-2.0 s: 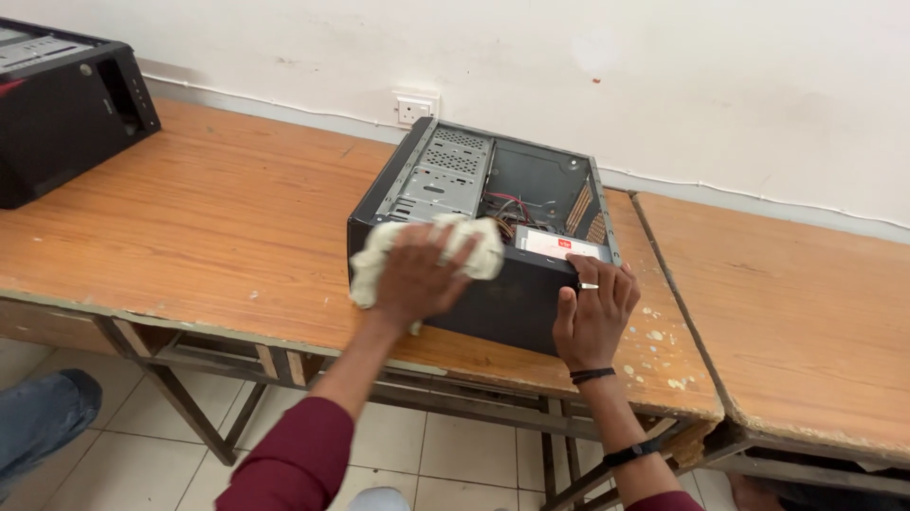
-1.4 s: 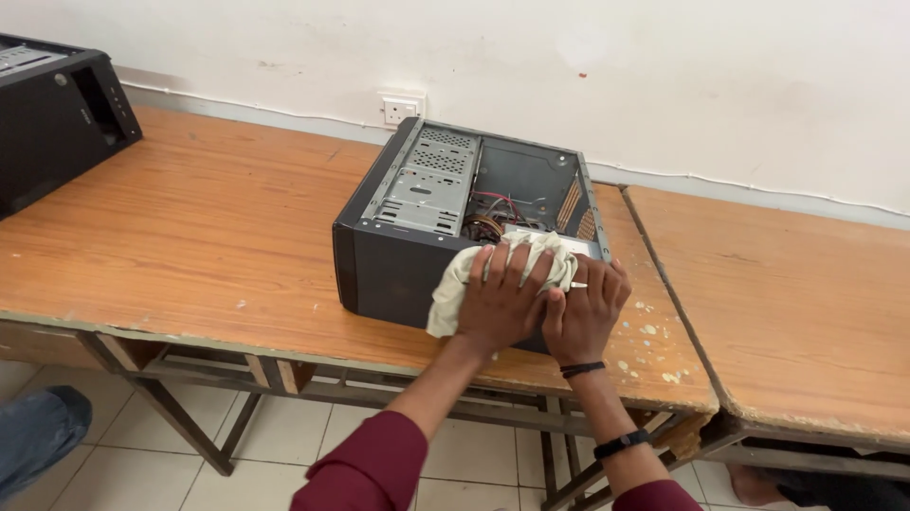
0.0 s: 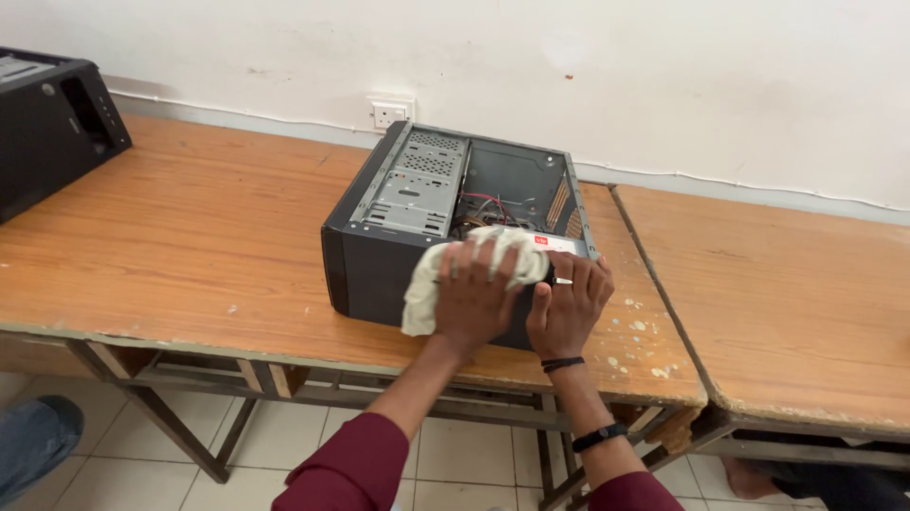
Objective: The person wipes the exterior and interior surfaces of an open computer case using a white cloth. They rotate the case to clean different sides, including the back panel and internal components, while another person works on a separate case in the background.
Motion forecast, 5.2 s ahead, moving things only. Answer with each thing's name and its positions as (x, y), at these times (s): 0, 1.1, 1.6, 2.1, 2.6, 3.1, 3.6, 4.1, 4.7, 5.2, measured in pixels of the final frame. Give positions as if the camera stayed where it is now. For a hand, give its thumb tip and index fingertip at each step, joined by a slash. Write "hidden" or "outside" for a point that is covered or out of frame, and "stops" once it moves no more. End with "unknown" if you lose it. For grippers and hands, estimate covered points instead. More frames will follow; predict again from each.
white cleaning cloth: (469, 270) (509, 260) (557, 276) (527, 272) (496, 275) (529, 285) (542, 306) (535, 317) (519, 309) (509, 295)
left hand: (519, 282)/(513, 244) (554, 237)/(541, 233) (558, 285)/(555, 254) (457, 212)/(448, 211) (435, 218)/(431, 216) stops
right hand: (542, 276)/(548, 253) (469, 347)/(510, 314) (579, 311)/(602, 285) (519, 276)/(540, 242) (456, 285)/(447, 254) (495, 288)/(520, 258) (510, 314)/(541, 282) (510, 321)/(537, 292) (497, 318)/(521, 285) (492, 296)/(504, 262)

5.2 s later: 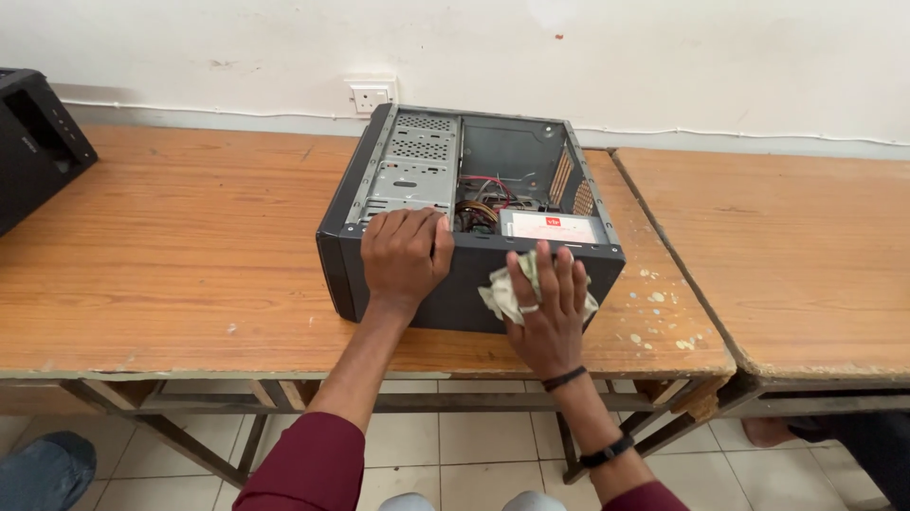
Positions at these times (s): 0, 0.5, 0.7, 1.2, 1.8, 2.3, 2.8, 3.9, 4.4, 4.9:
white cleaning cloth: (529, 290) (534, 257) (516, 291) (537, 263) (615, 269) (600, 310) (600, 306) (625, 261) (605, 294) (615, 273)
right hand: (510, 291)/(522, 255) (509, 259)/(554, 220) (490, 298)/(503, 261) (517, 265)/(562, 225) (635, 255)/(680, 243) (629, 296)/(602, 283) (628, 278)/(597, 272) (631, 250)/(617, 240) (638, 270)/(609, 268) (632, 255)/(611, 251)

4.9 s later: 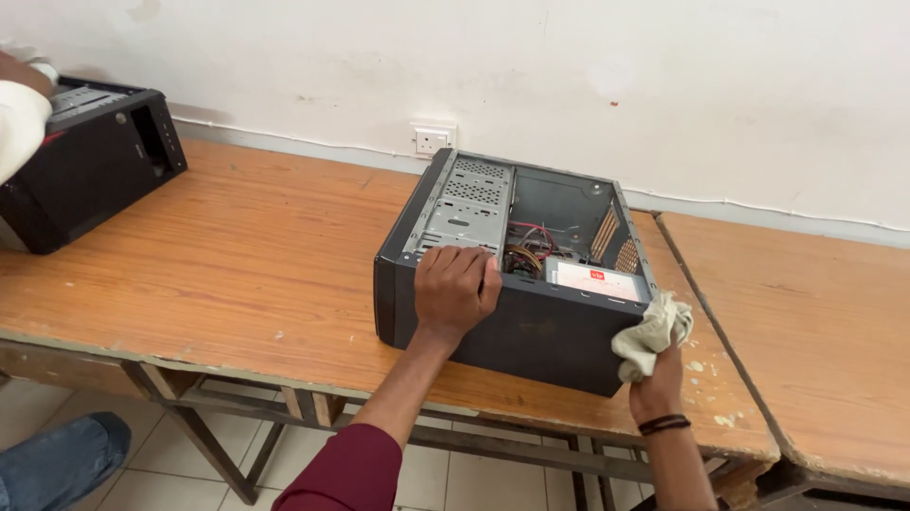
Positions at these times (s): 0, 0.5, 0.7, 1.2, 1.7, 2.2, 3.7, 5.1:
white cleaning cloth: (653, 335) (591, 295) (550, 295) (565, 287) (609, 301) (597, 301) (608, 297) (538, 296)
open black computer case: (519, 265) (519, 265) (519, 265) (519, 265) (519, 265) (519, 265) (521, 262) (535, 273)
left hand: (492, 258)/(486, 258) (488, 259)/(481, 261) (487, 261)/(481, 262) (487, 260)/(479, 260) (491, 260)/(485, 261) (492, 259)/(488, 259) (527, 282)/(534, 279) (499, 263)/(459, 237)
right hand: (672, 320)/(650, 313) (559, 291)/(576, 275) (522, 295)/(539, 270) (533, 272)/(554, 273) (593, 281)/(618, 291) (587, 281)/(611, 282) (606, 297)/(601, 285) (533, 292)/(554, 278)

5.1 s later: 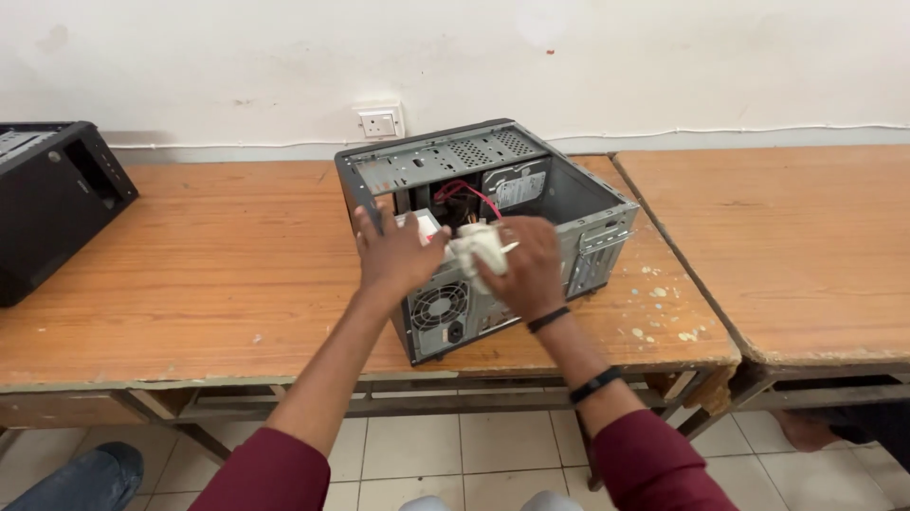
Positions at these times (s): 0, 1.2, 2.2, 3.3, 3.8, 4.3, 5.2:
white cleaning cloth: (482, 251) (450, 260) (496, 297) (483, 314) (481, 317) (502, 315) (520, 304)
left hand: (445, 229)/(408, 213) (439, 227)/(435, 218) (446, 222)/(431, 220) (447, 220)/(438, 223) stops
right hand: (477, 248)/(495, 232) (427, 278)/(448, 241) (495, 321)/(531, 272) (463, 336)/(476, 307) (480, 336)/(486, 298) (503, 334)/(508, 306) (524, 302)/(527, 282)

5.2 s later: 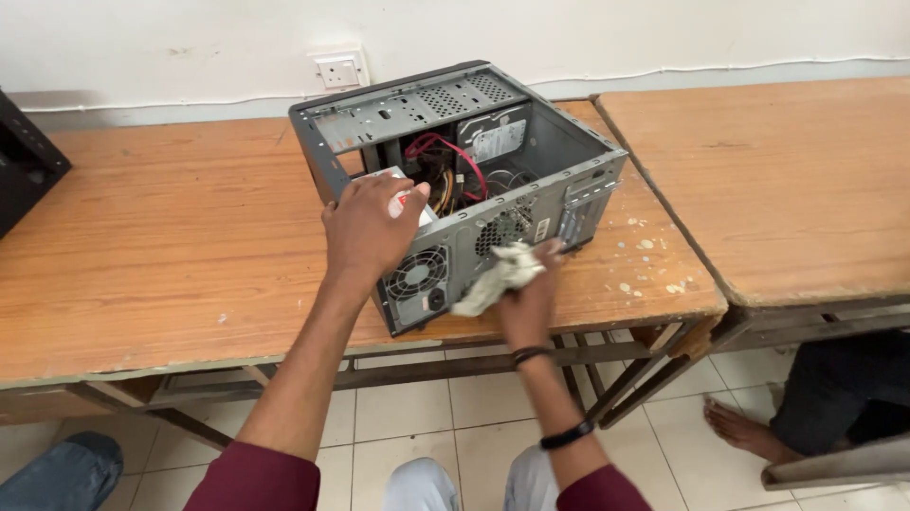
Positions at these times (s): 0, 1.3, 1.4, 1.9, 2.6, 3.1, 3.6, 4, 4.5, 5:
white cleaning cloth: (500, 275) (401, 297) (402, 292) (477, 252) (458, 231) (527, 194) (570, 186) (514, 217) (583, 183) (569, 210)
left hand: (426, 190)/(411, 189) (414, 191)/(404, 191) (415, 191)/(403, 192) (410, 192)/(400, 194) (410, 192)/(401, 193) (413, 193)/(404, 195) (411, 191)/(402, 192) (408, 189)/(401, 190) (479, 211)/(418, 197) (440, 204)/(398, 181)
right hand: (505, 273)/(508, 252) (373, 328)/(392, 271) (401, 312)/(405, 265) (473, 255)/(504, 227) (449, 252)/(477, 210) (541, 194)/(545, 176) (589, 168)/(577, 161) (541, 197)/(510, 183) (610, 162)/(592, 158) (608, 199)/(594, 194)

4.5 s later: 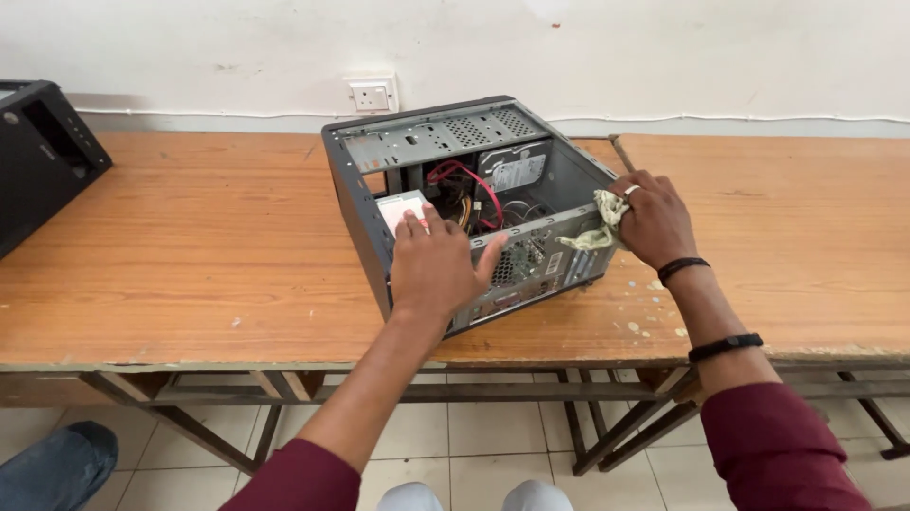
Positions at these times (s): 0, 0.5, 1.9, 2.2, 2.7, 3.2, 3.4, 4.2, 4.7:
white cleaning cloth: (603, 220) (588, 246) (629, 289) (639, 208) (645, 241) (636, 265) (633, 274) (537, 292) (533, 294)
left hand: (500, 241)/(440, 223) (462, 231)/(423, 206) (428, 213)/(422, 211) (427, 211)/(423, 209) (426, 209)/(424, 208) (425, 207)/(423, 206) (424, 207)/(422, 206) (421, 211)/(419, 213) (421, 213)/(416, 213)
right hand: (631, 202)/(613, 196) (628, 238)/(614, 232) (629, 261)/(604, 266) (636, 197)/(615, 199) (629, 223)/(603, 225) (600, 234)/(576, 235) (620, 261)/(595, 261) (530, 303)/(558, 287) (489, 310)/(538, 282)

